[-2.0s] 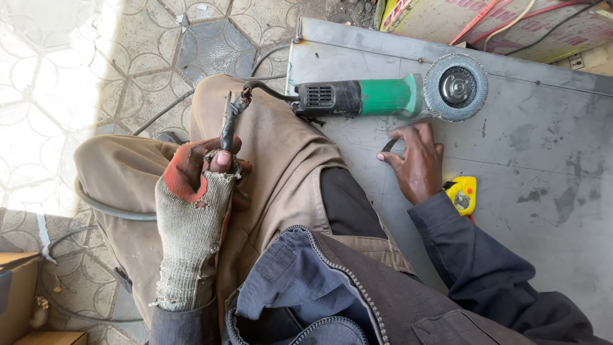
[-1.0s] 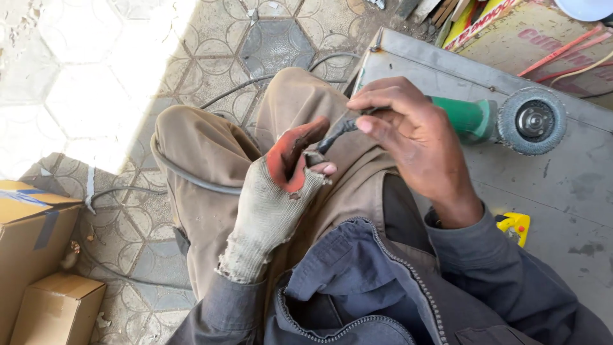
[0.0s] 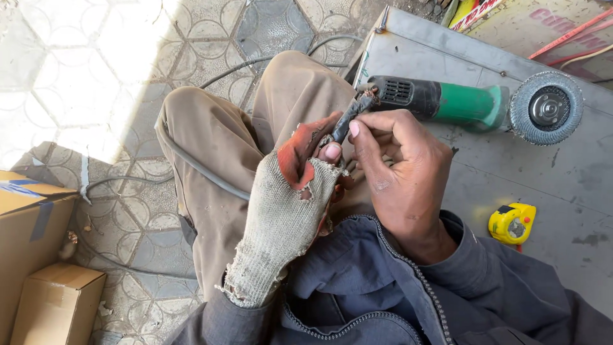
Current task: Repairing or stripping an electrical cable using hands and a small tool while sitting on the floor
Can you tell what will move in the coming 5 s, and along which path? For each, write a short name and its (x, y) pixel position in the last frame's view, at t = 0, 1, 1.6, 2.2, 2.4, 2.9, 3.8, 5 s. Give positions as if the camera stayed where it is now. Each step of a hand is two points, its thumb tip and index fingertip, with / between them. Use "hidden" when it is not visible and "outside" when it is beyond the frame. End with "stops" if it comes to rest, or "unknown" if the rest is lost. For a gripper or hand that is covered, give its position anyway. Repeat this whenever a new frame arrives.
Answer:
grey power cable with taped splice: (348, 119) (354, 114) (365, 116) (359, 118) (360, 118) (360, 116) (366, 117) (367, 114)
left hand: (339, 151)/(343, 122) (345, 160)/(345, 109) (348, 168)/(355, 114) (347, 165)/(349, 116) (348, 173)/(350, 116) (352, 163)/(353, 115) (347, 168)/(353, 116) (352, 164)/(353, 119)
right hand: (354, 131)/(357, 126) (359, 133)/(362, 122) (374, 128)/(371, 126) (366, 120)/(370, 117) (366, 119)/(372, 121) (373, 119)/(371, 117) (382, 128)/(378, 118) (373, 131)/(375, 120)

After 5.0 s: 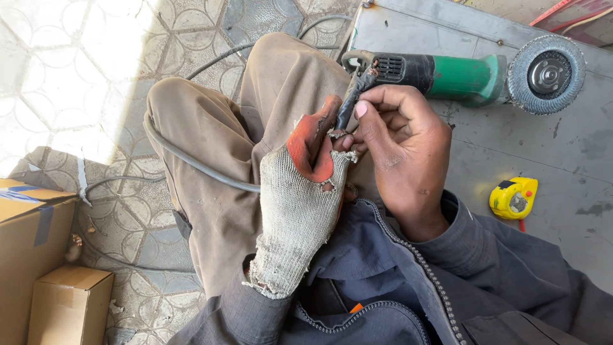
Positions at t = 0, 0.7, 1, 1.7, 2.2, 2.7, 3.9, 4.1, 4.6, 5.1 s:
grey power cable with taped splice: (351, 98) (360, 101) (362, 98) (365, 100) (366, 95) (371, 96) (371, 93) (376, 98) (378, 86) (370, 88)
left hand: (339, 151)/(336, 104) (333, 154)/(338, 102) (339, 154)/(342, 97) (341, 160)/(345, 100) (338, 168)/(343, 98) (344, 163)/(347, 96) (353, 140)/(353, 100) (351, 136)/(356, 106) (350, 104)/(355, 112) (361, 120)/(363, 113)
right hand: (359, 115)/(361, 103) (375, 110)/(373, 103) (375, 113)/(375, 105) (381, 113)/(375, 104) (380, 107)/(371, 108) (376, 113)/(378, 108) (379, 104)/(371, 105) (390, 104)/(378, 100) (407, 104)/(385, 95) (376, 107)/(378, 101)

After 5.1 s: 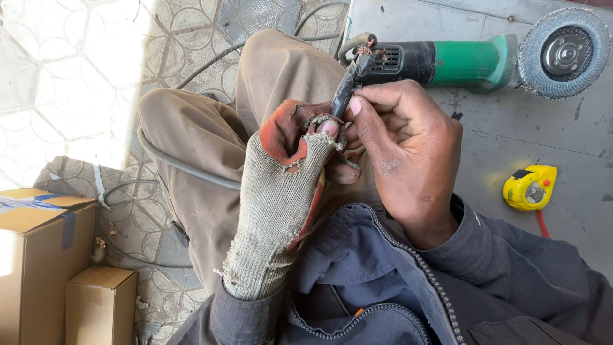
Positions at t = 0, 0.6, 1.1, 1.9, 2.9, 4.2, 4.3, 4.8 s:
grey power cable with taped splice: (345, 90) (350, 90) (353, 91) (362, 93) (366, 100) (364, 98) (362, 97) (352, 94)
left hand: (336, 127)/(340, 118) (348, 136)/(343, 120) (351, 135)/(337, 137) (354, 139)/(338, 143) (363, 143)/(357, 121) (357, 136)/(351, 126) (356, 137)/(350, 126) (331, 123)/(339, 123)
right hand: (354, 110)/(356, 103) (356, 109)/(360, 107) (358, 112)/(360, 106) (368, 112)/(370, 110) (378, 114)/(365, 116) (389, 102)/(367, 104) (368, 112)/(363, 113) (364, 115)/(353, 112)

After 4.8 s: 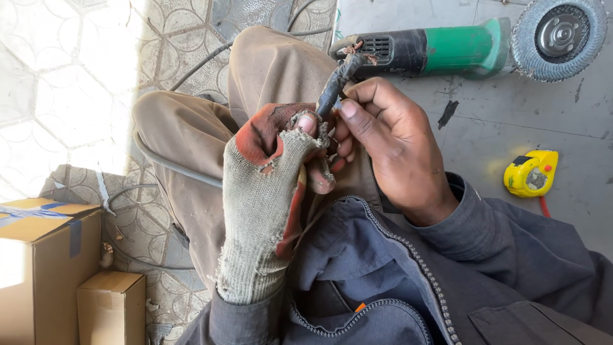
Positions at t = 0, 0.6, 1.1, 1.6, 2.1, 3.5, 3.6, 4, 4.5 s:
grey power cable with taped splice: (333, 88) (341, 90) (336, 89) (321, 81) (339, 84) (356, 99) (357, 110) (362, 137) (340, 129)
left hand: (311, 119)/(322, 119) (334, 130)/(330, 108) (315, 127)/(309, 116) (287, 110)/(302, 112) (325, 126)/(305, 110) (337, 154)/(336, 128) (338, 158)/(335, 133) (338, 171)/(340, 141) (318, 161)/(325, 135)
right hand: (348, 109)/(337, 107) (349, 106)/(346, 108) (343, 112)/(338, 111) (357, 114)/(336, 81) (344, 105)/(339, 107) (387, 46)/(371, 39) (392, 21)/(379, 14) (348, 128)/(377, 118) (343, 121)/(338, 114)

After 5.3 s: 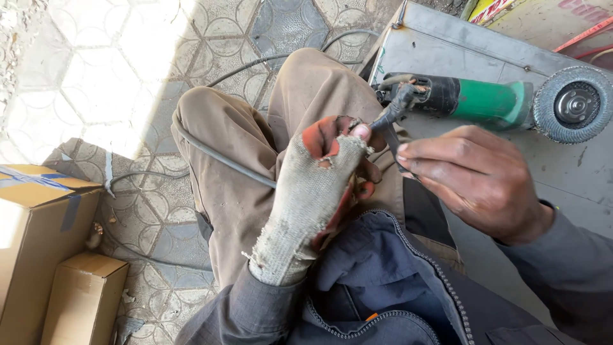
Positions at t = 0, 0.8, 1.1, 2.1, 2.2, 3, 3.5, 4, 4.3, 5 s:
grey power cable with taped splice: (391, 113) (384, 104) (398, 115) (400, 144) (398, 148) (394, 132) (393, 105) (325, 60) (346, 65) (372, 135)
long strip of black electrical tape: (396, 149) hidden hidden hidden hidden (404, 118) (406, 155) (357, 126) (336, 100) (326, 94)
left hand: (364, 130)/(368, 137) (357, 121)/(361, 125) (368, 134)/(376, 143) (382, 178)/(384, 166) (384, 178)/(380, 170) (379, 166)/(372, 160) (356, 119)/(363, 106) (276, 72)/(295, 65) (318, 81)/(319, 66) (324, 191)/(346, 136)
right hand: (413, 172)/(405, 163) (390, 132)/(386, 124) (379, 129)/(373, 125) (384, 126)/(380, 112) (379, 130)/(385, 111) (418, 144)/(402, 76) (441, 209)/(436, 211) (390, 192)/(384, 185) (460, 132)/(445, 127) (344, 124)/(332, 124)

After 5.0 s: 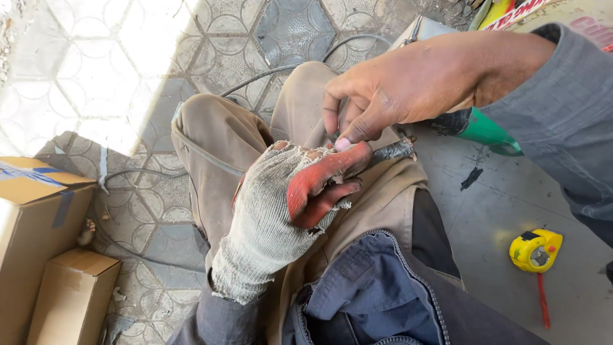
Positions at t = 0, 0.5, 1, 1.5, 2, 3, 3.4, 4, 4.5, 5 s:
grey power cable with taped splice: (388, 152) (365, 116) (373, 114) (319, 76) (328, 90) (307, 89) (330, 119) (335, 127) (331, 106) (325, 68)
long strip of black electrical tape: (343, 107) (336, 102) (374, 150) (315, 148) (314, 127) (299, 138) (309, 157) (298, 97) (348, 41) (328, 136)
left hand: (333, 205)/(362, 152) (329, 164)/(327, 143) (334, 134)/(338, 106) (291, 99)/(287, 69) (304, 123)/(292, 79) (279, 113)/(256, 97) (294, 167)/(290, 125) (304, 176)/(299, 140) (309, 139)/(298, 113) (282, 60)/(284, 41)
right hand: (355, 137)/(342, 135) (350, 102)/(363, 65) (387, 178)/(431, 185) (422, 201)/(415, 199) (322, 116)/(314, 109) (369, 82)/(365, 72) (312, 120)/(308, 149) (285, 83)/(308, 58) (341, 59)/(404, 28) (366, 210)/(397, 221)

